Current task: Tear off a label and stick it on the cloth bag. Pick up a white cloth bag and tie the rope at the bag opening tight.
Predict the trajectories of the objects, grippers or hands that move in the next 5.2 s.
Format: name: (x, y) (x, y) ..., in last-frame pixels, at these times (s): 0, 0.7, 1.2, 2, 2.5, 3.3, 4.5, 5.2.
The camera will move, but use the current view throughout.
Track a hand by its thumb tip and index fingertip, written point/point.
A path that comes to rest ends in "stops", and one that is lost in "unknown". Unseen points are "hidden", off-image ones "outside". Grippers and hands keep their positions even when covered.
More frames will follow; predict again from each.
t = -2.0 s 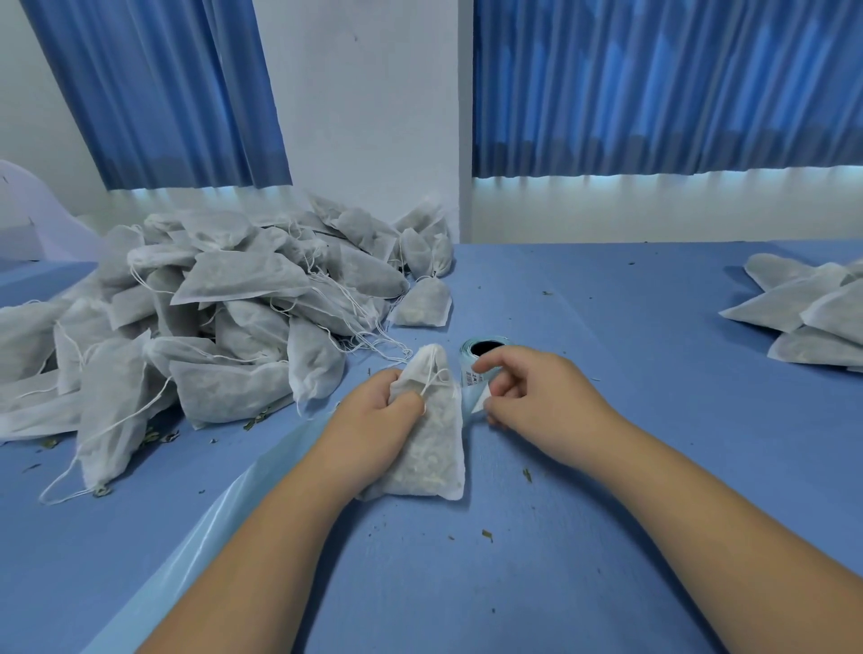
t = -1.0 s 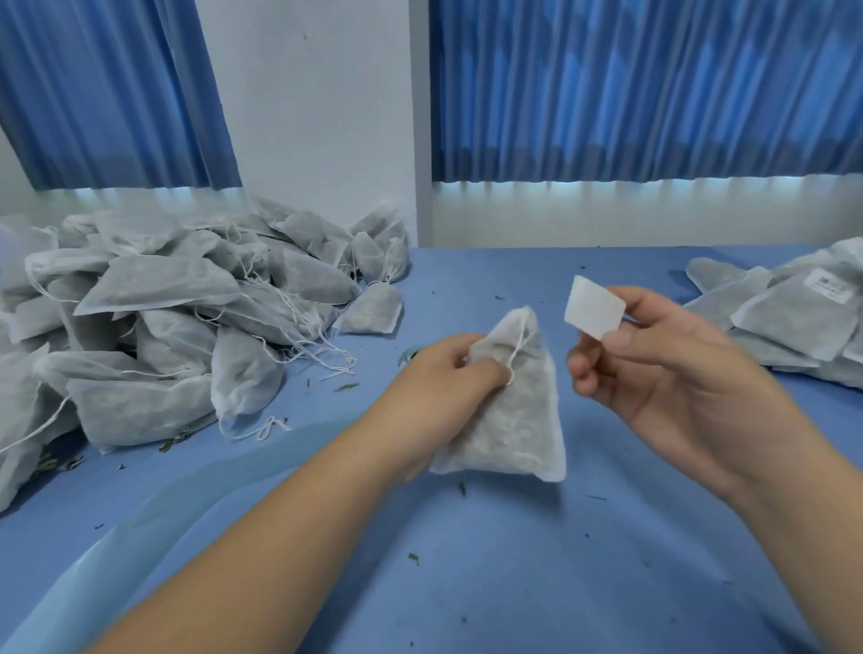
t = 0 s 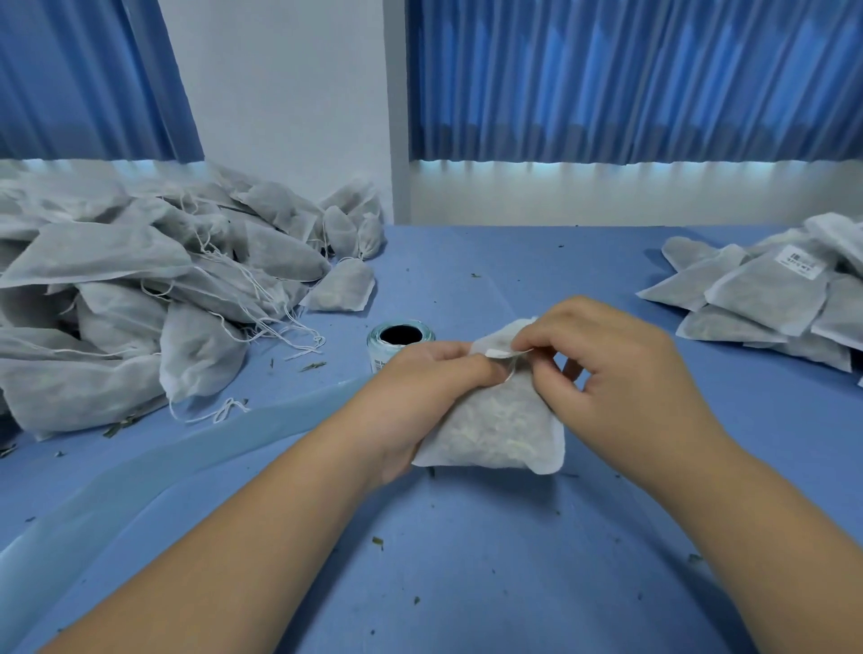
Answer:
white cloth bag: (502, 415) (495, 405) (537, 403) outside outside hidden hidden hidden
white barcode label: (504, 352) (494, 345) (519, 356) outside hidden hidden hidden hidden
white cloth bag: (340, 287) (340, 287) (340, 287) (340, 287) (340, 287) (340, 287) (463, 240) (538, 347)
left hand: (507, 374)/(521, 375) (497, 334)/(505, 348) (538, 363)/(526, 344) outside outside (378, 287)/(391, 300) (424, 240)/(441, 237) (535, 316)/(531, 267)
right hand: (542, 357)/(512, 354) (496, 360)/(509, 351) (537, 324)/(545, 351) outside outside (491, 326)/(484, 322) (570, 263)/(572, 237) (542, 296)/(539, 311)

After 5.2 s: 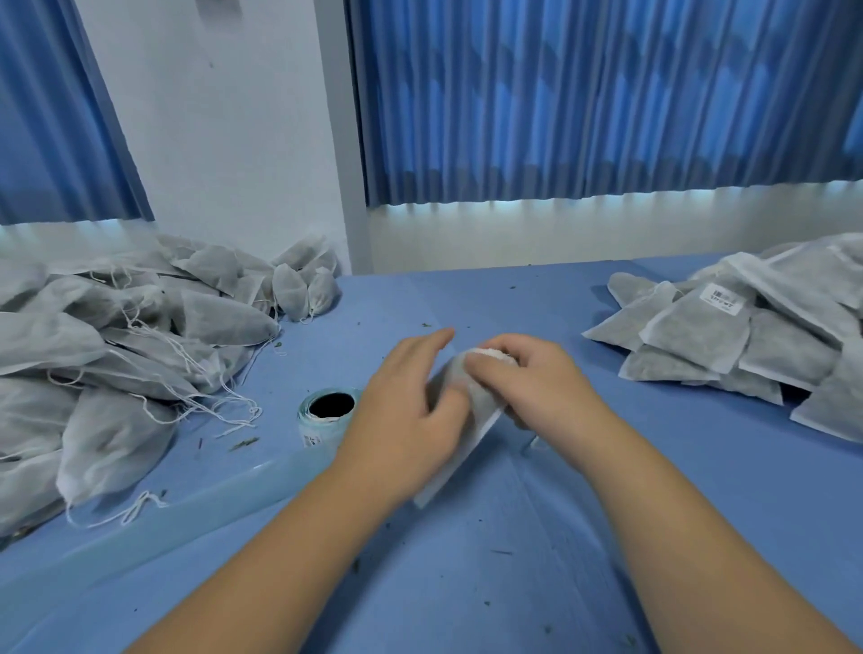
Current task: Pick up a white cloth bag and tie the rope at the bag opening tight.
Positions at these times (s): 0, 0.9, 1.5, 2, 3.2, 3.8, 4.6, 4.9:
white cloth bag: (467, 411) (313, 481) (388, 509) (373, 544) (376, 555) (383, 571) (383, 564) (387, 570)
left hand: (457, 382)/(457, 327) (482, 449)/(490, 462) (473, 400)/(487, 409) (485, 417)/(497, 440) (459, 430)/(460, 448) (475, 447)/(473, 453) (466, 417)/(455, 435) (470, 423)/(457, 444)
right hand: (469, 357)/(468, 372) (492, 424)/(495, 437) (466, 386)/(462, 417) (494, 394)/(490, 417) (468, 428)/(468, 442) (487, 448)/(478, 457) (454, 432)/(460, 437) (455, 436)/(473, 448)

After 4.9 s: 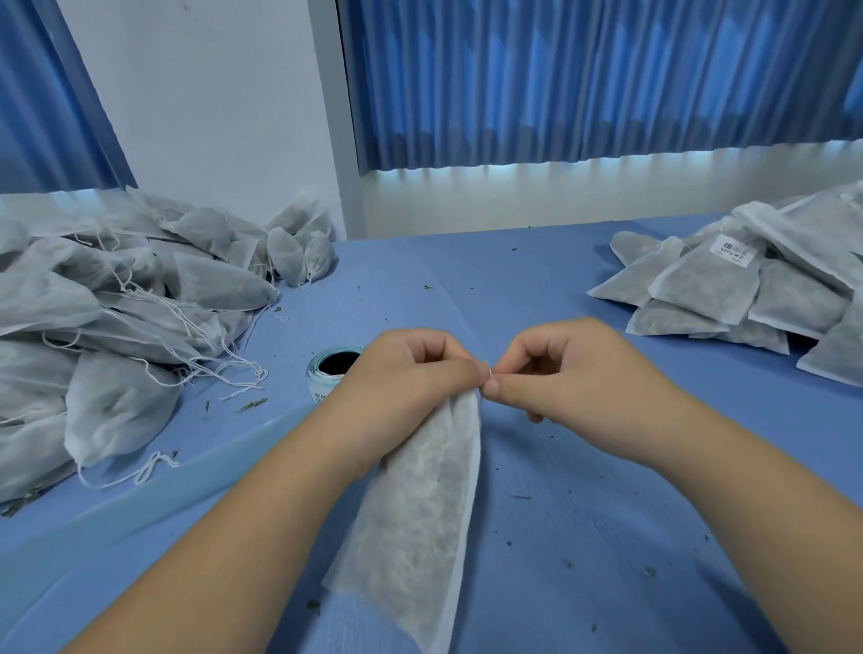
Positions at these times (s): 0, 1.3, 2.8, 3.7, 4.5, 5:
white cloth bag: (418, 510) (430, 515) (407, 505) (435, 500) (421, 488) (418, 488)
left hand: (490, 371)/(475, 393) (485, 356)/(483, 381) (493, 369)/(494, 381) (485, 356)/(485, 377) (470, 334)/(473, 358) (454, 336)/(455, 359)
right hand: (473, 385)/(492, 396) (495, 371)/(484, 370) (486, 372)/(500, 361) (484, 358)/(484, 375) (532, 334)/(550, 338) (520, 356)/(538, 363)

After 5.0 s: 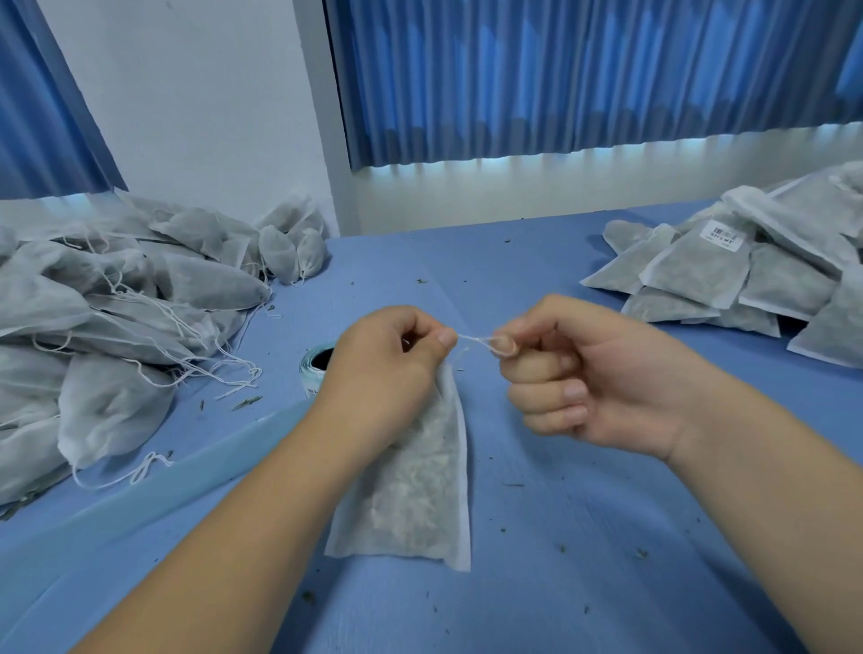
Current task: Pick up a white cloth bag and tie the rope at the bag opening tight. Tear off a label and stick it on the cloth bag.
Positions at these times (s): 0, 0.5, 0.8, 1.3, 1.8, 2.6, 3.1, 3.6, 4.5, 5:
white cloth bag: (411, 479) (426, 501) (435, 500) (490, 416) (475, 382) (260, 442) (270, 488) (270, 491) (266, 495) (256, 492)
white barcode label: hidden hidden hidden hidden hidden hidden hidden hidden (359, 418) (407, 407)
blue label roll: (318, 367) (318, 367) (318, 367) (318, 367) (318, 367) (318, 367) (308, 386) (312, 386) (332, 377) (332, 377)
left hand: (445, 328)/(446, 351) (468, 347)/(468, 370) (513, 371)/(494, 385) (495, 362)/(471, 383) (478, 335)/(464, 335) (229, 423)/(246, 430) (240, 461)/(230, 446) (246, 467)/(233, 449) (236, 470)/(227, 449) (225, 470)/(216, 450)
right hand: (508, 344)/(526, 350) (523, 362)/(572, 344) (536, 308)/(592, 322) (531, 279)/(568, 291) (492, 362)/(474, 369) (462, 389)/(433, 394) (346, 408)/(307, 372) (343, 419)/(328, 412) (384, 407)/(363, 395) (422, 392)/(406, 389)

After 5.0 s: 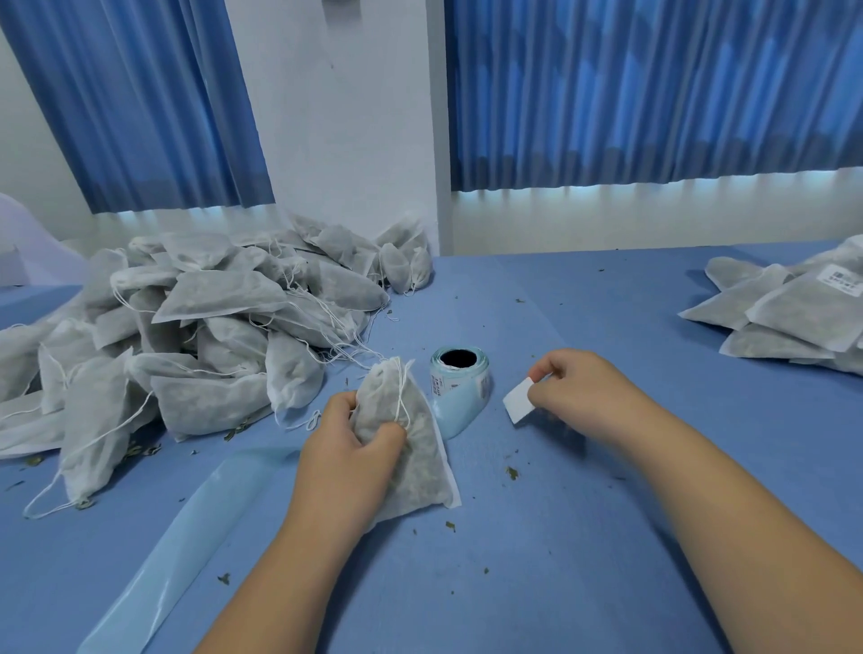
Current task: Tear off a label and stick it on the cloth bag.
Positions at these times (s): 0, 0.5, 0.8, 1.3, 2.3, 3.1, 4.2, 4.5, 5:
white cloth bag: (409, 445) (492, 427) (569, 422) (563, 420) (555, 419) (569, 420) outside outside hidden
white barcode label: (520, 401) (512, 339) (583, 336) (572, 348) (564, 379) (560, 384) outside hidden hidden
left hand: (387, 425)/(384, 408) (470, 404)/(472, 372) (571, 391)/(572, 375) (554, 399)/(568, 382) (562, 370)/(560, 378) (563, 340)/(574, 379) outside outside (686, 280)/(702, 282)
right hand: (534, 390)/(521, 386) (539, 355)/(510, 323) (597, 339)/(593, 330) (592, 358)/(578, 340) (548, 399)/(574, 394) (575, 372)/(556, 389) outside outside (707, 295)/(700, 298)

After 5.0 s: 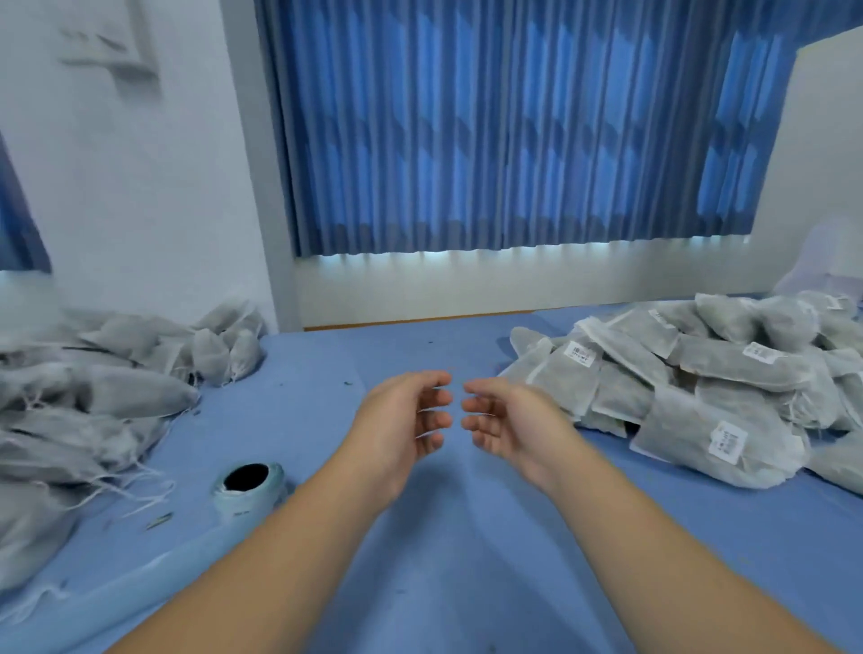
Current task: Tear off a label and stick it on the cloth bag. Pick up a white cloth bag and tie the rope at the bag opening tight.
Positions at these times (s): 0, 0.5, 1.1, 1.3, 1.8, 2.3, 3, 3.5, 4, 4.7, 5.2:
white cloth bag: outside outside outside outside (173, 407) (336, 467) (332, 486) (344, 498) (359, 513) (311, 547) (311, 560)
left hand: (440, 381)/(452, 382) (145, 468)/(159, 471) outside outside (150, 351)/(169, 342) (328, 372)/(351, 394) (348, 410)/(351, 412) (371, 448)/(400, 440) (395, 435)/(415, 453) (390, 450)/(396, 481) (363, 437)/(354, 452)
right hand: (467, 388)/(463, 390) (267, 461)/(258, 448) (254, 474)/(251, 462) (259, 469)/(258, 457) (262, 411)/(269, 403) (336, 386)/(329, 385) (375, 397)/(364, 411) (405, 424)/(404, 439) (406, 415)/(403, 433) (396, 440)/(394, 463) (389, 425)/(396, 436)

